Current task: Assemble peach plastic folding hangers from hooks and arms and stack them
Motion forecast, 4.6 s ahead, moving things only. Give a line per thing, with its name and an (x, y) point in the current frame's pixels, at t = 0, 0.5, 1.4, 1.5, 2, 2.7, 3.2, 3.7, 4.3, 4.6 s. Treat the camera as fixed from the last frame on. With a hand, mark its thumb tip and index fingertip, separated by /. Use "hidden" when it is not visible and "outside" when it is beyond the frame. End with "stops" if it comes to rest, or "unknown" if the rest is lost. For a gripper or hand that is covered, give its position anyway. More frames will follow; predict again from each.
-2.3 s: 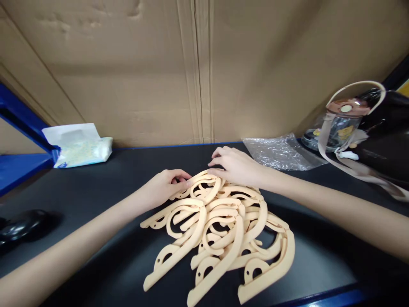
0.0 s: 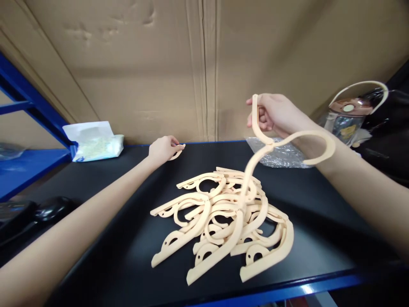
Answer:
peach folding hanger: (268, 149) (199, 155) (170, 184) (164, 185) (191, 158) (207, 128) (220, 136) (254, 140) (248, 148) (245, 147)
peach hanger inner arm: (257, 126) (218, 133) (224, 140) (237, 134) (238, 138) (251, 151) stops
peach hanger hook: (316, 143) (206, 163) (192, 183) (184, 182) (175, 173) (189, 161) (216, 146) (212, 149) stops
left hand: (187, 145)/(181, 142) (203, 147)/(208, 155) (205, 167)/(180, 178) (203, 163)/(181, 175) (180, 148)/(192, 152) (194, 140)/(199, 149) (217, 135)/(219, 144) (216, 141)/(213, 143) (247, 157)/(239, 152) (242, 151)/(239, 152)
right hand: (256, 102)/(249, 104) (230, 125)/(233, 123) (230, 145)/(225, 148) (239, 136)/(236, 140) (236, 140)/(233, 143) (216, 129)/(211, 130) (232, 137)/(226, 138) (256, 106)/(251, 113) (253, 132)/(247, 132) (247, 140)/(246, 140)

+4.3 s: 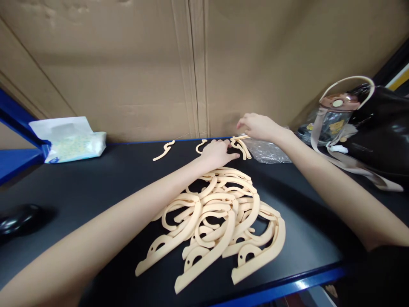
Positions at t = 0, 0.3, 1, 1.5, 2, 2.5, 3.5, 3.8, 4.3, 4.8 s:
peach folding hanger: (240, 145) (237, 144) (218, 131) (244, 147) (236, 146) (251, 152) (238, 146) (234, 148) stops
peach hanger outer arm: hidden hidden (210, 146) (179, 145) (167, 148) (160, 146) (163, 145) (155, 151) hidden hidden
peach folding hanger: (194, 183) (194, 183) (194, 183) (194, 183) (194, 183) (194, 183) (194, 183) (194, 183) (198, 157) (269, 145)
peach hanger hook: hidden hidden hidden hidden hidden hidden hidden hidden (202, 163) (258, 152)
left hand: (239, 155)/(231, 149) (234, 149)/(231, 149) (218, 125)/(219, 138) (193, 131)/(191, 140) (173, 143)/(165, 142) (156, 153)/(158, 153) (174, 157)/(174, 144) (187, 179)/(187, 171) (192, 156)/(185, 147) (208, 106)/(209, 118)
right hand: (245, 128)/(238, 129) (239, 137)/(238, 136) (230, 131)/(224, 130) (231, 131)/(231, 137) (224, 139)/(232, 139) (235, 143)/(239, 139) (232, 145)/(234, 139) (228, 144)/(230, 136) (195, 153)/(202, 154) (232, 103)/(230, 101)

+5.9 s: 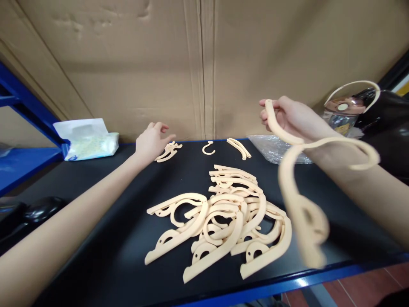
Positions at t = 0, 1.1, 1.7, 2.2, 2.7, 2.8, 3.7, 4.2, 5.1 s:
peach folding hanger: (300, 153) (182, 163) (223, 132) (269, 153) (262, 134) (247, 129) (216, 153) (230, 133) hidden
peach hanger inner arm: (280, 130) (243, 128) (245, 137) (247, 147) (247, 147) (247, 147) hidden hidden hidden
peach hanger hook: (358, 152) (193, 170) (200, 144) (216, 134) (203, 140) (204, 142) (203, 145) stops
peach hanger outer arm: hidden hidden hidden hidden hidden hidden (200, 164) (179, 140) (168, 149)
left hand: (180, 136)/(174, 134) (214, 153)/(191, 158) (211, 130)/(210, 143) (213, 134)/(214, 145) (209, 138)/(201, 141) (207, 137)/(200, 140) (219, 151)/(220, 152) (188, 133)/(188, 133) (171, 147)/(172, 147)
right hand: (271, 105)/(259, 107) (244, 131)/(242, 135) (221, 127)/(221, 137) (233, 129)/(230, 135) (252, 108)/(250, 112) (252, 109)/(252, 112) (229, 154)/(223, 151) (230, 133)/(229, 137) (208, 152)/(205, 153)

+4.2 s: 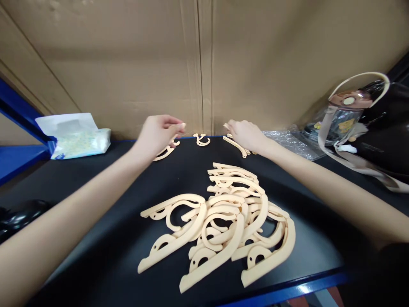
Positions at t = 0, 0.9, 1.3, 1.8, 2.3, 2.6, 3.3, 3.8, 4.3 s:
peach hanger outer arm: (175, 136) (163, 147) (162, 148) (162, 148) hidden hidden hidden hidden hidden
peach folding hanger: (176, 207) (176, 207) (176, 207) (178, 211) (238, 186) (262, 184) (342, 117) (206, 169) (185, 191)
peach hanger outer arm: hidden hidden hidden hidden (170, 161) (197, 157) (163, 151) hidden hidden
peach hanger inner arm: hidden hidden hidden hidden hidden hidden (319, 90) (235, 140) (220, 165)
peach hanger hook: hidden hidden hidden hidden (218, 195) (256, 172) (387, 94) (222, 190) (210, 190)
left hand: (185, 129)/(185, 129) (167, 144)/(168, 145) (207, 182)/(203, 178) (164, 205)/(157, 207) (182, 129)/(187, 142) (208, 132)/(204, 147) (173, 138)/(163, 131) (199, 149)/(216, 165) (225, 173)/(218, 179)
right hand: (230, 129)/(229, 133) (207, 150)/(204, 151) (223, 168)/(224, 168) (181, 198)/(187, 195) (194, 134)/(189, 133) (219, 137)/(218, 142) (294, 74)/(282, 89) (252, 137)/(258, 134) (221, 166)/(219, 166)

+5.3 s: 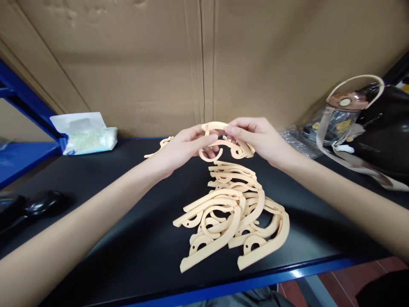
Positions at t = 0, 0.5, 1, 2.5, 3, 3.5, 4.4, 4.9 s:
peach folding hanger: (222, 136) (279, 173) (290, 154) (242, 131) hidden hidden hidden hidden
peach hanger hook: (210, 153) (211, 156) (211, 131) (203, 148) stops
peach hanger outer arm: hidden hidden (321, 164) (196, 143) (167, 141) (166, 141) (166, 141) hidden
peach folding hanger: (214, 200) (214, 200) (214, 200) (214, 200) (214, 200) (213, 204) (218, 202) (232, 206)
left hand: (216, 133)/(218, 137) (217, 139)/(218, 149) (215, 130)/(217, 138) (203, 139)/(199, 152) (177, 141)/(171, 141) (200, 158)/(194, 163) (210, 165)/(212, 170) (213, 177)/(210, 195)
right hand: (224, 128)/(226, 140) (231, 138)/(228, 142) (244, 127)/(240, 134) (241, 132)/(240, 139) (226, 147)/(225, 149) (206, 207)/(210, 203) (210, 170)/(210, 173) (224, 180)/(215, 174)

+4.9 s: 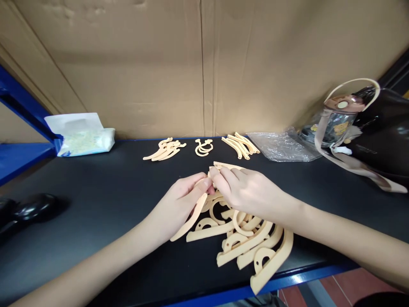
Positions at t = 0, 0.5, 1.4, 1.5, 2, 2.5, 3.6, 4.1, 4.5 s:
peach folding hanger: (233, 209) (298, 187) (202, 181) (193, 191) (179, 196) (173, 190) (178, 178) (181, 159) (192, 148)
peach hanger outer arm: (190, 217) (177, 155) (172, 155) (172, 155) (172, 155) (172, 155) hidden hidden hidden
peach hanger inner arm: hidden (262, 165) (224, 154) (220, 167) (216, 176) (208, 176) (222, 141) hidden hidden
left hand: (214, 179)/(211, 198) (186, 140)/(180, 144) (213, 168)/(203, 182) (215, 170)/(204, 184) (217, 187)/(193, 189) (209, 189)/(185, 187) (208, 172)/(197, 182) (181, 160)/(169, 169) (188, 146)/(193, 135)
right hand: (225, 182)/(215, 176) (245, 131)/(240, 140) (245, 155)/(232, 146) (231, 170)/(216, 164) (223, 176)/(216, 176) (219, 173)/(210, 173) (224, 146)/(225, 147) (206, 144)/(202, 153) (202, 149)/(201, 158)

